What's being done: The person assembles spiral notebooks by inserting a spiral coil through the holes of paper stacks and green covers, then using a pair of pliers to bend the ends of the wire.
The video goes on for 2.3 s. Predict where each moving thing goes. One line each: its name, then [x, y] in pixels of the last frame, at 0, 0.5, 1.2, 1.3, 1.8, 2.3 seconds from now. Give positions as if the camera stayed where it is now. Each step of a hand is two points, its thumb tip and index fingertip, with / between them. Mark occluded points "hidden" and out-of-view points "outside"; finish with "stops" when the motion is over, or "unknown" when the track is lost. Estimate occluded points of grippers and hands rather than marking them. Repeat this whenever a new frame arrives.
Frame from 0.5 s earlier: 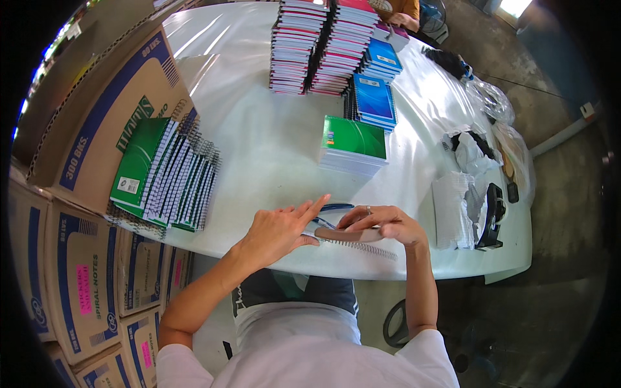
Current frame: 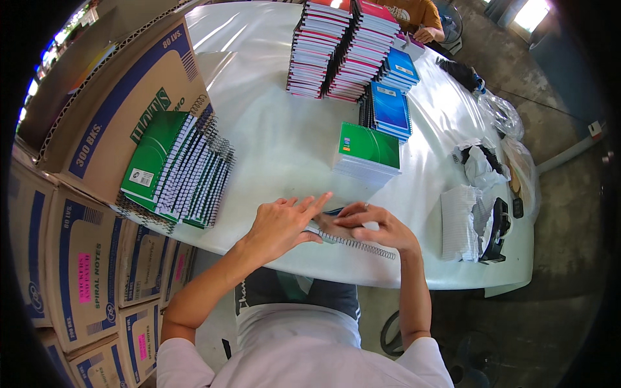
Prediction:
green spiral notebook: [328, 237] [321, 232] [309, 230] [308, 231] [312, 232] [315, 229]
brown rectangular pad: [339, 228] [332, 223] [324, 219] [314, 220] [309, 214] [393, 205]
left hand: [314, 241]/[328, 192] [305, 234]/[312, 184] [302, 236]/[287, 177] [301, 235]/[285, 177] [301, 230]/[276, 173] [300, 231]/[307, 201]
right hand: [358, 235]/[341, 226] [348, 230]/[330, 220] [334, 230]/[320, 218] [332, 233]/[317, 219] [318, 223]/[309, 211] [390, 214]/[395, 199]

